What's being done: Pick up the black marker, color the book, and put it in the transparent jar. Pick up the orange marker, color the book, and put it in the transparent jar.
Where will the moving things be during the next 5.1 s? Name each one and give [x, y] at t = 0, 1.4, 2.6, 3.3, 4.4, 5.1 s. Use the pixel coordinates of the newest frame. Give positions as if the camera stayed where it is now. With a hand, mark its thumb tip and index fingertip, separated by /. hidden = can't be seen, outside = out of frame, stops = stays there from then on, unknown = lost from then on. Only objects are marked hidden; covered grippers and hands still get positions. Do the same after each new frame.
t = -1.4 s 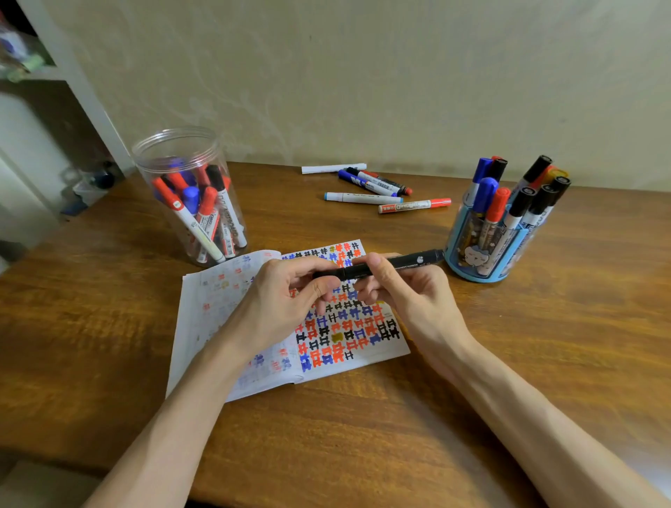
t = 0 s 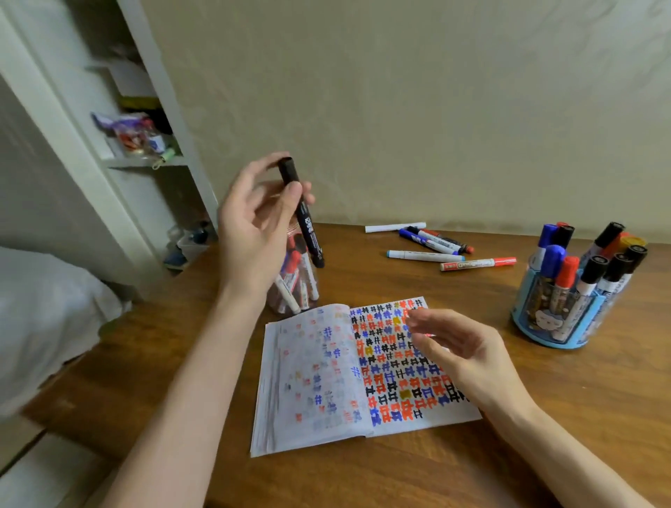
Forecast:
orange marker: [477, 264] [477, 264] [474, 265] [432, 311] [456, 330] [466, 334]
orange marker cap: [504, 261] [504, 261] [502, 265] hidden [414, 341] [425, 346]
left hand: [296, 187]/[285, 163] [298, 232]/[284, 236] [442, 266]/[439, 258] [424, 329]/[410, 290] [422, 342]/[421, 351] [430, 349]/[431, 359]
right hand: [416, 336]/[410, 314] [416, 334]/[408, 321] [463, 315]/[462, 294] [429, 331]/[431, 323] [437, 320]/[436, 347] [445, 320]/[438, 346]

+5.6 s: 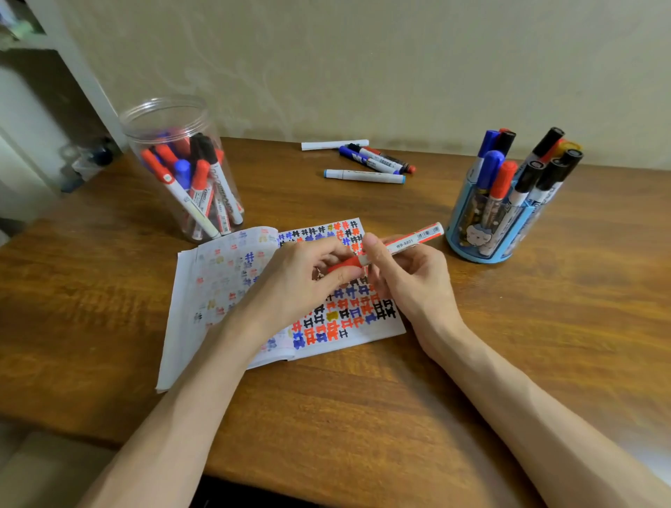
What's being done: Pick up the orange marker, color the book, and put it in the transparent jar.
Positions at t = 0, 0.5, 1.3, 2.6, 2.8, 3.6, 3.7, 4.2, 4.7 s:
orange marker: [390, 247] [446, 234] [403, 273] [402, 288] [398, 290] [400, 289] [402, 289] [407, 218] [367, 243]
orange marker cap: [344, 265] [297, 246] [319, 274] [319, 276] [319, 276] [319, 273] [319, 271] [324, 262] [321, 255]
left hand: [358, 272]/[359, 258] [299, 249]/[306, 254] [338, 281]/[335, 265] [336, 285]/[336, 268] [337, 285]/[337, 268] [337, 284]/[337, 264] [337, 282]/[336, 263] [330, 273]/[331, 249] [322, 260]/[329, 247]
right hand: [365, 237]/[362, 263] [428, 218]/[419, 243] [368, 276]/[370, 293] [362, 299]/[366, 306] [356, 306]/[361, 308] [358, 303]/[363, 307] [360, 303]/[365, 307] [368, 227]/[370, 230] [358, 227]/[345, 256]

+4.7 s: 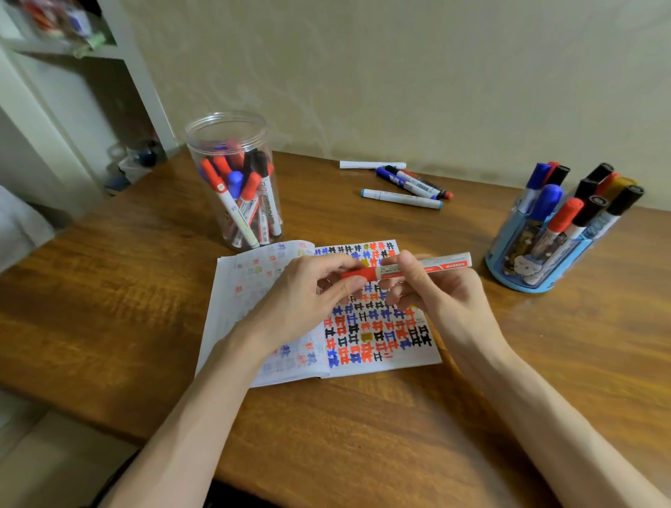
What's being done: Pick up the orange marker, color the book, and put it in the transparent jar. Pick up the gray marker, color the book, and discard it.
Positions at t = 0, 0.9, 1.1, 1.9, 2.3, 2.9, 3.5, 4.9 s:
orange marker: [409, 267] [361, 255] [235, 270] outside hidden hidden hidden hidden
orange marker cap: [360, 274] [313, 256] [222, 233] outside hidden hidden hidden hidden
gray marker with light blue ends: [402, 199] [402, 199] [402, 199] [402, 199] [402, 199] [402, 199] [397, 206] [468, 280]
gray marker cap: [370, 194] [370, 194] [370, 194] [370, 194] [370, 194] [370, 194] [370, 208] [406, 290]
left hand: [362, 280]/[370, 267] [323, 264]/[326, 251] [232, 254]/[236, 239] outside [161, 332]/[165, 320] [388, 231]/[394, 219] [377, 209]/[374, 198] [411, 294]/[409, 297]
right hand: [405, 251]/[387, 278] [394, 266]/[392, 258] [330, 294]/[326, 272] [167, 337]/[150, 326] [277, 303]/[263, 295] [437, 286]/[430, 275] [444, 279]/[439, 264] [443, 266]/[436, 296]

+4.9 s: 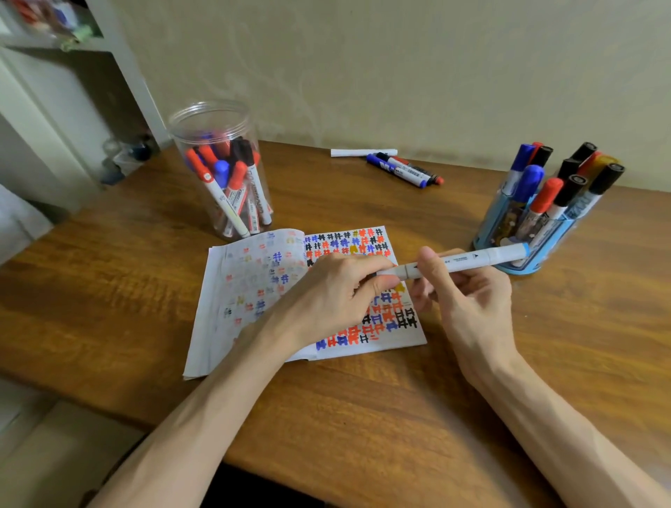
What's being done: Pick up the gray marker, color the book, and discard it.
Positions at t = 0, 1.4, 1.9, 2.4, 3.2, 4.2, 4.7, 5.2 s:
gray marker with light blue ends: [453, 263] [439, 266] [448, 265] [447, 264] [460, 260] [442, 287] [435, 293] [437, 291]
gray marker cap: [390, 273] [380, 281] [387, 280] [386, 279] [375, 272] [355, 291] stops
left hand: [395, 277]/[394, 281] [391, 285]/[389, 294] [399, 289]/[388, 292] [397, 289]/[397, 291] [377, 280]/[378, 284] [372, 298]/[373, 294] stops
right hand: [424, 248]/[417, 278] [411, 255]/[402, 283] [422, 249]/[412, 280] [418, 254]/[410, 282] [434, 244]/[422, 273] [402, 294]/[402, 311] [396, 299]/[397, 311] [397, 299]/[399, 311]

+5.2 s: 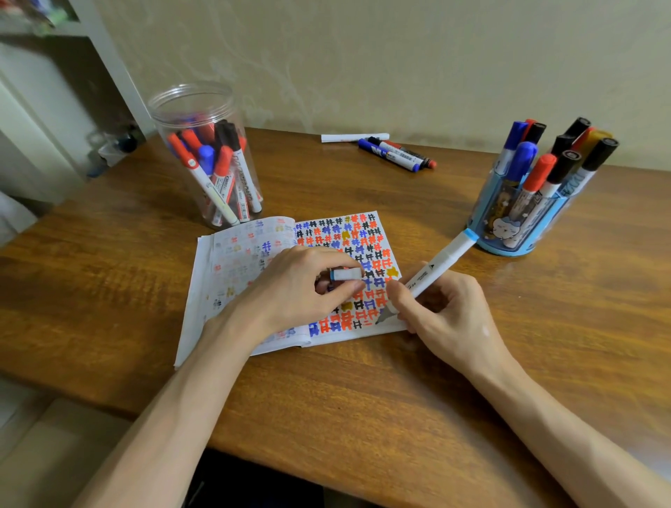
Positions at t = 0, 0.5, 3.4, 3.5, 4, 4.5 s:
gray marker with light blue ends: [430, 274] [449, 253] hidden hidden hidden hidden
left hand: [364, 281]/[364, 276] [358, 279]/[364, 249] unknown
right hand: [389, 282]/[392, 295] [409, 255]/[408, 279] unknown

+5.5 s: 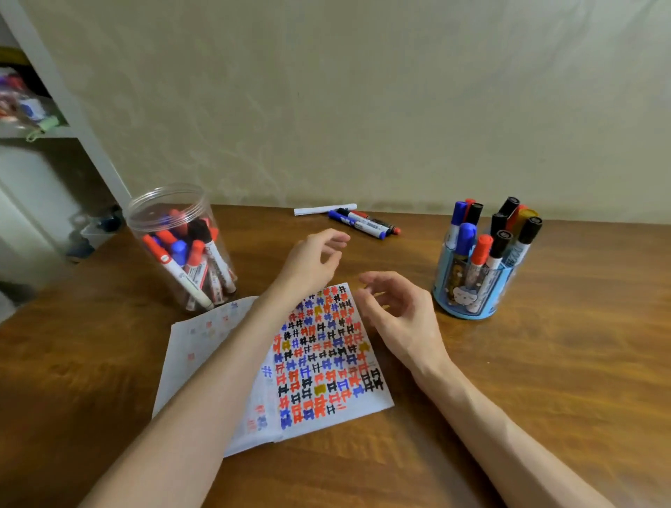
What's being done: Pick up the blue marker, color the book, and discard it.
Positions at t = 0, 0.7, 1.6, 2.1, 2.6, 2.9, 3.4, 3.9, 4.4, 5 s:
blue marker: [358, 223] [365, 242] [388, 318] [421, 312] [406, 359] [411, 360] [395, 348] stops
blue marker cap: [339, 216] hidden [344, 329] [328, 328] [313, 327] [317, 342] stops
left hand: [338, 252]/[349, 235] [380, 242]/[377, 235] [358, 344]/[364, 327] [325, 345]/[322, 372] [319, 340]/[331, 327] [326, 358]/[337, 342] [328, 363]/[336, 344] [329, 365]/[337, 346] [328, 365]/[336, 346] [325, 359]/[336, 341]
right hand: [361, 291]/[360, 279] [378, 286]/[382, 270] [361, 312]/[362, 332] [390, 304]/[389, 327] [356, 368]/[365, 375] [361, 360]/[365, 368] [358, 370]/[358, 372] [354, 377]/[357, 380] stops

